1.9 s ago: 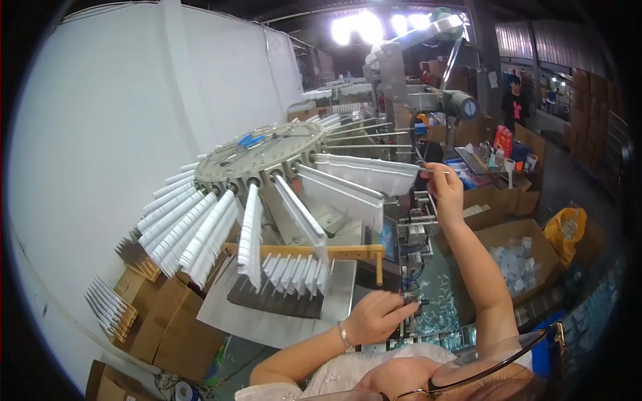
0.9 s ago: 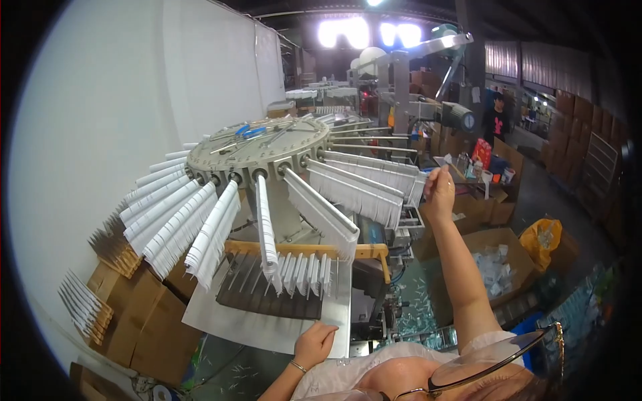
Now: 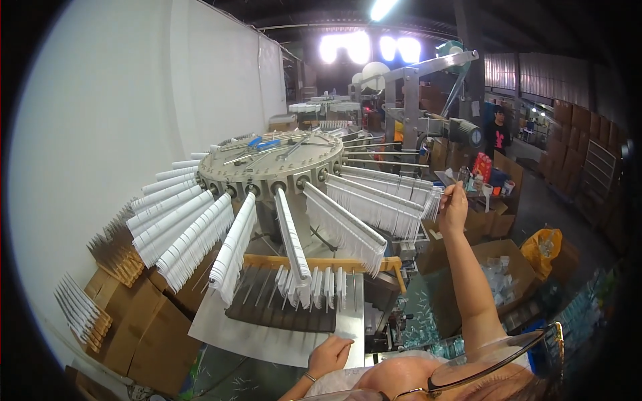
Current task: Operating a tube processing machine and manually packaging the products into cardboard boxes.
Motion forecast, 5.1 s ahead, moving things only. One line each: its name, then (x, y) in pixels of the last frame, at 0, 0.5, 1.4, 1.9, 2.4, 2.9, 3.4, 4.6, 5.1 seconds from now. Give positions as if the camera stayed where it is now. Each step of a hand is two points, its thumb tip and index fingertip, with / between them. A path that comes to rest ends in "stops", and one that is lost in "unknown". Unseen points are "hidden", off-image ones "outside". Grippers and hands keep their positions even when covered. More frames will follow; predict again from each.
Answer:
thin metal transfer rod: (403, 180) (406, 184) (422, 190) (475, 207) (470, 312) (463, 303) (396, 352) (284, 365) (295, 366)
bunch of white tube sleeves: hidden hidden hidden hidden hidden hidden hidden (280, 348) (292, 356)
left hand: (350, 346)/(353, 342) (349, 347)/(353, 344) (345, 348)/(349, 345) (342, 341)/(346, 338) (444, 325)/(459, 304) (465, 313)/(468, 302) (379, 378)/(402, 354) (295, 267)/(309, 274) (306, 300)/(314, 297)
right hand: (463, 181)/(449, 192) (469, 183)/(455, 194) (476, 186)/(465, 195) (539, 215)/(528, 222) (503, 303)/(491, 311) (440, 356)/(449, 343) outside outside/(280, 398) outside

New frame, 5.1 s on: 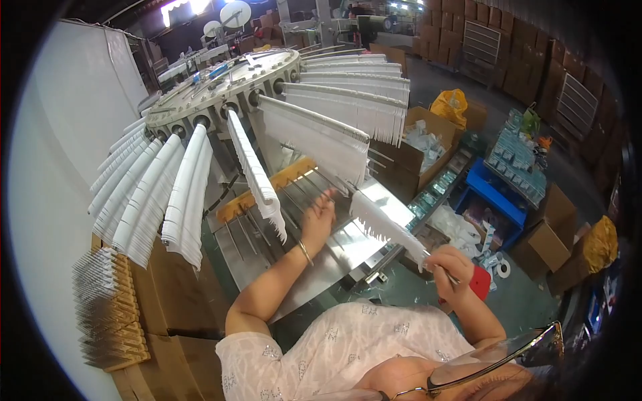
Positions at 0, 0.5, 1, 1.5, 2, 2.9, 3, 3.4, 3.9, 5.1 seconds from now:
thin metal transfer rod: (399, 234) (382, 210) (409, 223) (465, 211) (451, 152) (440, 129) (435, 126) (422, 121) (419, 115) (403, 59)
bunch of white tube sleeves: (389, 229) (373, 207) (414, 227) (461, 216) (449, 151) (441, 131) (436, 131) (423, 130) (416, 124) (394, 72)
left hand: (331, 199)/(333, 193) (325, 189)/(320, 171) (362, 230)/(370, 203) (430, 234)/(425, 242) (455, 189)/(456, 193) (402, 126)/(404, 125) (395, 127)/(397, 127) (390, 130)/(388, 129) (389, 125)/(388, 124) (382, 78)/(377, 60)
right hand: (436, 264)/(433, 258) (407, 232)/(402, 227) (474, 246)/(469, 242) (491, 191)/(486, 190) (461, 208)/(463, 200) (472, 127)/(470, 128) (463, 116)/(460, 118) (446, 107)/(443, 108) (439, 100)/(436, 102) (431, 58)/(421, 58)

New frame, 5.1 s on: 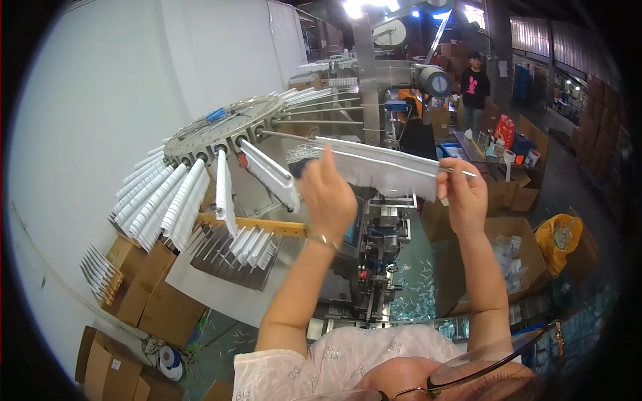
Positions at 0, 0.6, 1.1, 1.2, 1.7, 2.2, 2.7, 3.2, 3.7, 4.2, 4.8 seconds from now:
thin metal transfer rod: (393, 155) (319, 142) (327, 140) (330, 140) (332, 141) (332, 141) (365, 150) (363, 151) (363, 151) (367, 152) (328, 142)
bunch of white tube sleeves: (381, 170) (305, 151) stops
left hand: (338, 176)/(332, 148) (272, 298)/(277, 293) (272, 307)/(275, 305) (272, 307)/(276, 304) (271, 305)/(275, 303) (271, 305)/(276, 303) (269, 304)/(273, 302) stops
right hand: (460, 167)/(445, 160) (394, 139)/(376, 146) (390, 142)/(378, 156) (393, 139)/(380, 153) (397, 140)/(383, 153) (398, 142)/(383, 155) (436, 147)/(417, 160) (438, 152)/(422, 165) (436, 149)/(419, 162) (441, 151)/(424, 163) (390, 140)/(378, 154)

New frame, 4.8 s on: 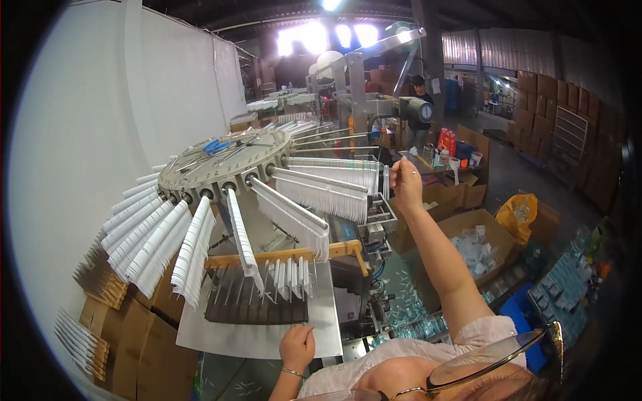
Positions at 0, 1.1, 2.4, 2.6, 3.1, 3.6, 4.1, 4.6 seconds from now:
thin metal transfer rod: (351, 165) (396, 270) (386, 275) (397, 274) (355, 331) (287, 355) (284, 353) (292, 337)
left hand: (311, 332)/(314, 329) (348, 309)/(355, 291) (362, 314)/(361, 292) (391, 293)/(389, 278) (317, 346)/(329, 340) (288, 271)/(288, 272) (294, 320)/(301, 313) (291, 284)/(303, 282)
right hand: (406, 157)/(397, 169) (444, 227)/(435, 245) (415, 291)/(415, 283) (403, 337)/(404, 327) (394, 375)/(390, 368) (295, 394)/(295, 383) (291, 387)/(289, 377) (299, 373)/(297, 365)

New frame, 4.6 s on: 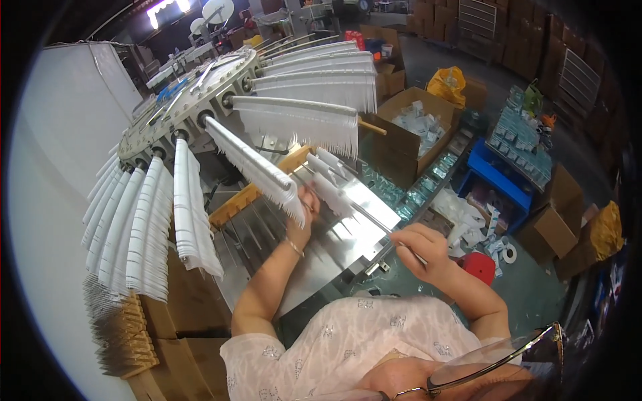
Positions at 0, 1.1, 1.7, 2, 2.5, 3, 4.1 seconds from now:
thin metal transfer rod: (371, 218) (388, 201) (426, 214) (455, 215) (462, 148) (425, 116) (421, 82)
bunch of white tube sleeves: (331, 195) (377, 196) (423, 219) (454, 217) (462, 148) (424, 110) (423, 87)
left hand: (311, 190)/(319, 184) (331, 184)/(320, 163) (364, 208)/(376, 180) (397, 225)/(393, 228) (452, 183)/(453, 193) (443, 149)/(447, 152) (383, 77)/(383, 72)
right hand: (402, 248)/(399, 237) (435, 236)/(429, 232) (489, 239)/(485, 236) (498, 198)/(495, 196) (497, 136)/(494, 134) (446, 159)/(445, 155) (453, 85)/(451, 85)

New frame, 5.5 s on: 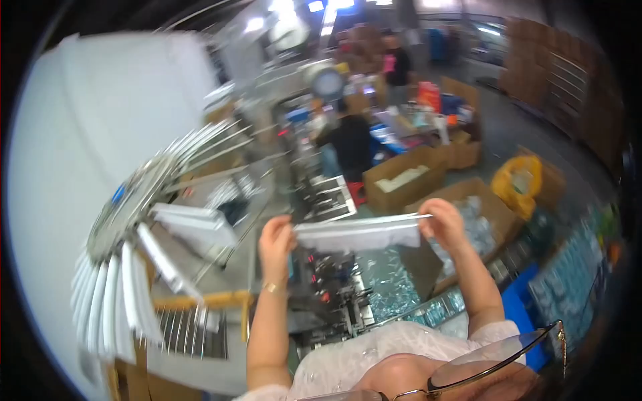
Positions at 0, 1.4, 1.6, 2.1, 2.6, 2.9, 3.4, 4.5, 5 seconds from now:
thin metal transfer rod: (359, 223) (227, 173) (223, 175) (225, 173) (229, 172) (244, 170) (254, 168) (326, 287) (287, 313)
bunch of white tube sleeves: (358, 235) (223, 186) (218, 190) (216, 187) stops
left hand: (288, 226)/(287, 219) (289, 344)/(290, 337) (251, 368)/(250, 364) (244, 368)/(244, 365) (246, 368)/(246, 365) (247, 368)/(246, 365) (246, 368)/(245, 365) (299, 346)/(297, 327) (275, 361)/(262, 340)
right hand: (431, 206)/(423, 210) (281, 148)/(273, 154) (286, 144)/(276, 155) (281, 145)/(274, 164) (294, 142)/(283, 160) (306, 138)/(295, 155) (316, 138)/(306, 154) (367, 222)/(362, 245) (263, 179)/(262, 177)

